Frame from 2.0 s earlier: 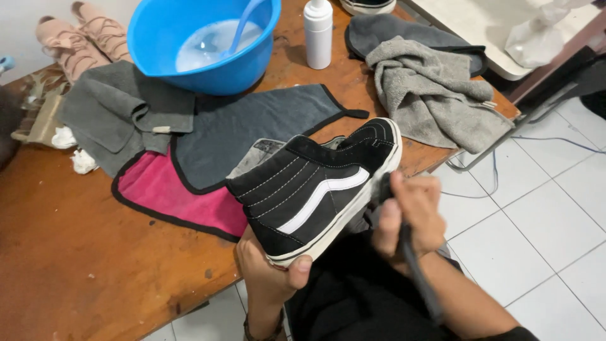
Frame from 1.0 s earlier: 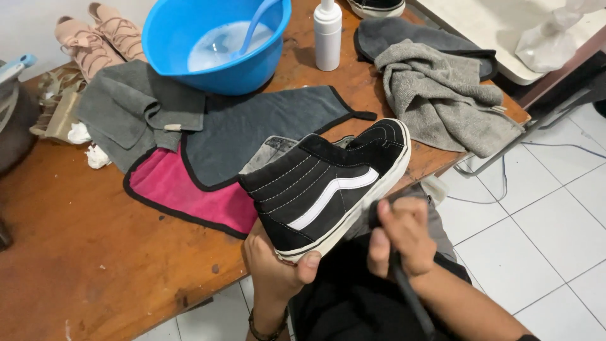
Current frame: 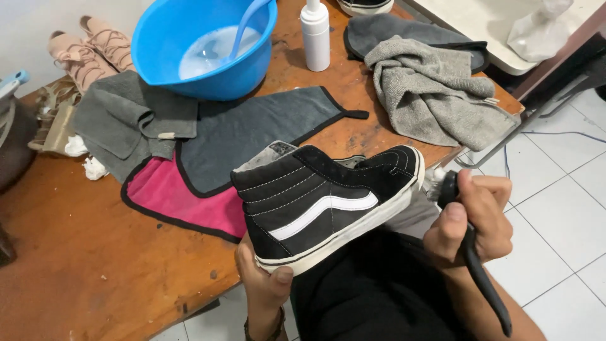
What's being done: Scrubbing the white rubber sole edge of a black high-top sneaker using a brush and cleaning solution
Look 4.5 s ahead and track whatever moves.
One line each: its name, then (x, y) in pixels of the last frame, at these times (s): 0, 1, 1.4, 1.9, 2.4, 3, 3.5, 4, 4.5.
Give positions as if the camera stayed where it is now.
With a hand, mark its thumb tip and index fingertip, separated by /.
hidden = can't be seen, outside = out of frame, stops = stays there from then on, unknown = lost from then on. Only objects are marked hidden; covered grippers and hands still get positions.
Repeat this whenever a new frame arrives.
black high-top sneaker with white stripe: (320, 205) (319, 196) (320, 198) (318, 198) (317, 194) (316, 197) (315, 197) (313, 196) (308, 194)
black long-handled brush: (470, 250) (404, 277) (404, 279) (434, 256) (408, 272) (417, 266) (448, 241) (422, 255) (423, 232)
left hand: (288, 271)/(256, 226) (296, 262)/(262, 231) (298, 262)/(264, 232) (298, 263)/(264, 233) (299, 259)/(265, 238) (301, 263)/(265, 233) (302, 264)/(267, 235) (302, 261)/(275, 233) (294, 257)/(267, 244)
right hand: (456, 205)/(462, 175) (387, 234)/(393, 209) (385, 240)/(385, 215) (402, 218)/(403, 197) (378, 232)/(384, 227) (387, 225)/(391, 218) (407, 204)/(411, 196) (393, 211)/(397, 207) (391, 202)/(394, 195)

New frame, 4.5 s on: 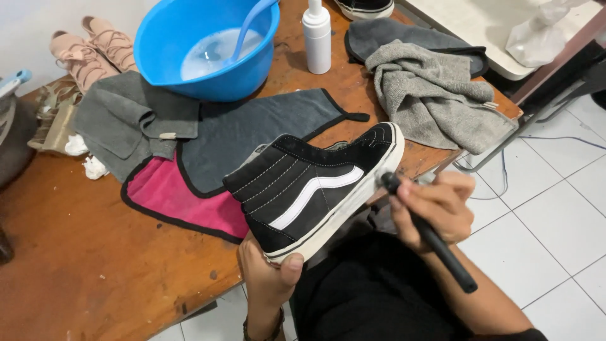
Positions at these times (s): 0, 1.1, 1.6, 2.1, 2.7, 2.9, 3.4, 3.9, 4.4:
black long-handled brush: (427, 230) (431, 226) (411, 258) (413, 255) (425, 241) (439, 231) (435, 249) (425, 252) (436, 259)
left hand: (297, 256)/(269, 244) (293, 254)/(266, 240) (293, 255)/(266, 230) (292, 255)/(268, 229) (296, 255)/(268, 229) (298, 256)/(269, 239) (301, 256)/(270, 229) (302, 257)/(269, 237) (303, 258)/(267, 230)
right hand: (395, 200)/(398, 194) (396, 201)/(401, 199) (383, 228)/(388, 226) (385, 232)/(390, 228) (394, 212)/(397, 208) (395, 213)/(398, 208) (391, 221)/(395, 215) (390, 217)/(394, 216) (398, 231)/(408, 220)

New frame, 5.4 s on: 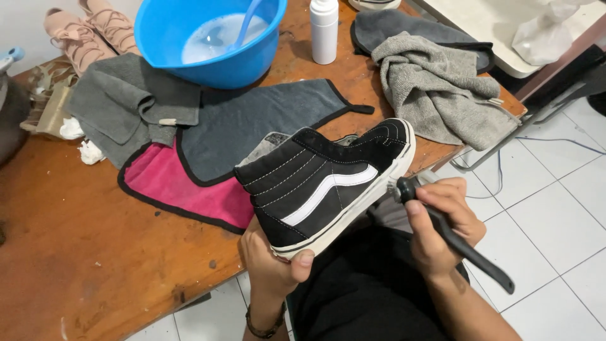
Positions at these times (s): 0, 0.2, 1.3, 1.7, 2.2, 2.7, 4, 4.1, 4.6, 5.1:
black long-handled brush: (448, 234) (425, 253) (441, 252) (446, 237) (435, 243) (442, 228) (449, 215) (429, 244) (451, 219) (407, 258)
left hand: (308, 252)/(275, 221) (308, 251)/(272, 225) (307, 252)/(272, 225) (306, 252)/(269, 222) (312, 252)/(275, 227) (304, 257)/(268, 227) (306, 250)/(275, 229) (305, 250)/(274, 228) (310, 251)/(287, 219) (309, 249)/(288, 224)
right hand: (406, 209)/(413, 202) (385, 225)/(393, 217) (397, 219)/(407, 212) (408, 206)/(417, 200) (405, 205)/(413, 197) (406, 201)/(411, 195) (414, 185)/(421, 180) (398, 203)/(405, 198) (412, 190)/(418, 187) (380, 225)/(385, 219)

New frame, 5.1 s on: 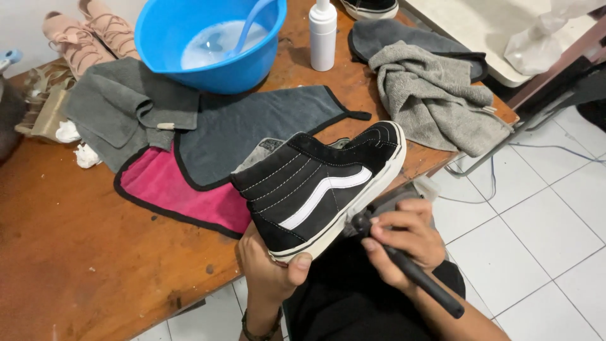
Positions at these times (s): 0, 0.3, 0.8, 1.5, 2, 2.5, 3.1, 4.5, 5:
black high-top sneaker with white stripe: (316, 192) (319, 194) (317, 194) (316, 195) (317, 194) (317, 198) (317, 207) (295, 205) (300, 201)
black long-handled brush: (405, 264) (415, 256) (439, 222) (417, 247) (426, 243) (486, 196) (367, 73) (318, 78) (318, 78)
light gray terry towel: (435, 99) (435, 99) (435, 99) (435, 99) (435, 99) (435, 99) (435, 99) (461, 69) (424, 178)
left hand: (309, 254)/(288, 229) (309, 256)/(287, 236) (310, 254)/(289, 235) (308, 255)/(284, 230) (307, 257)/(276, 229) (305, 261)/(279, 230) (295, 273)/(261, 229) (275, 266)/(246, 233) (288, 266)/(260, 223)
right hand: (379, 231)/(384, 225) (389, 222)/(392, 218) (407, 199)/(411, 193) (394, 210)/(402, 205) (392, 214)/(399, 210) (456, 153)/(468, 152) (358, 80)/(365, 67) (454, 69)/(454, 29) (438, 202)/(426, 174)

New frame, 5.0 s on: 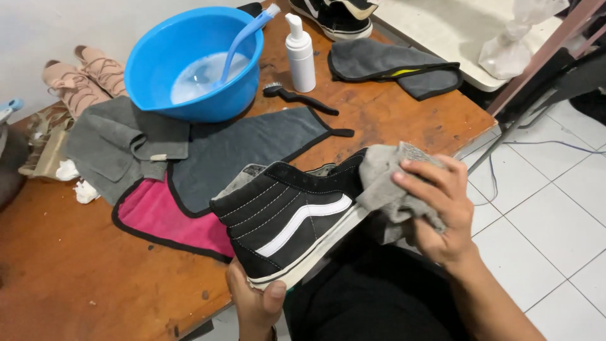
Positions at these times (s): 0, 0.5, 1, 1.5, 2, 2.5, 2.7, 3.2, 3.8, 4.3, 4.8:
black high-top sneaker with white stripe: (289, 218) (297, 208) (302, 209) (301, 203) (296, 207) (301, 214) (306, 212) (309, 212) (298, 210) stops
light gray terry towel: (398, 188) (331, 245) (432, 194) (322, 284) (341, 263) (425, 82) (398, 115) (417, 110) stops
white foam pump bottle: (300, 56) (300, 56) (300, 56) (300, 56) (300, 56) (300, 56) (300, 56) (300, 56) (486, 116) (342, 280) (350, 262)
left hand: (280, 283)/(253, 242) (286, 276)/(257, 243) (285, 273)/(257, 256) (285, 266)/(261, 257) (285, 272)/(256, 258) (289, 281)/(255, 249) (294, 282)/(258, 247) (299, 279)/(269, 233) (282, 273)/(271, 232) (284, 275)/(265, 237) (286, 275)/(268, 240)
right hand: (418, 209)/(402, 182) (347, 287)/(338, 269) (468, 199)/(460, 188) (351, 304)/(337, 305) (367, 285)/(347, 282) (447, 91)/(431, 74) (360, 104)/(366, 77) unknown

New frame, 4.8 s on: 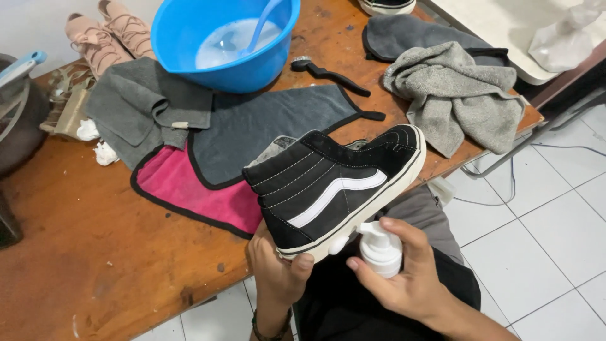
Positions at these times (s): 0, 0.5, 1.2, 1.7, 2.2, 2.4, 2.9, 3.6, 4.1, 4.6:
black high-top sneaker with white stripe: (329, 189) (327, 190) (323, 194) (331, 188) (319, 191) (317, 189) (334, 172) (343, 177) (341, 183) (335, 179)
black long-handled brush: (330, 75) (330, 75) (330, 75) (330, 75) (347, 56) (447, 17) (590, 190) (428, 243) (460, 210) (480, 215)
white foam pump bottle: (380, 249) (545, 109) (339, 24) (344, 20) stops
left hand: (310, 256)/(289, 218) (307, 253)/(293, 215) (300, 257)/(287, 234) (309, 255)/(291, 220) (298, 256)/(280, 229) (292, 253)/(272, 226) (305, 222)/(300, 219) (322, 238)/(314, 215) (324, 245)/(311, 210) (314, 240)/(290, 234)
right hand: (354, 259)/(381, 225) (531, 125)/outside (334, 36)/outside (348, 26)/(359, 22) (359, 62)/(358, 67) (461, 44)/(460, 24) (594, 224)/(594, 212) (417, 244)/(405, 230) (451, 210)/(440, 202) (471, 216)/(468, 205)

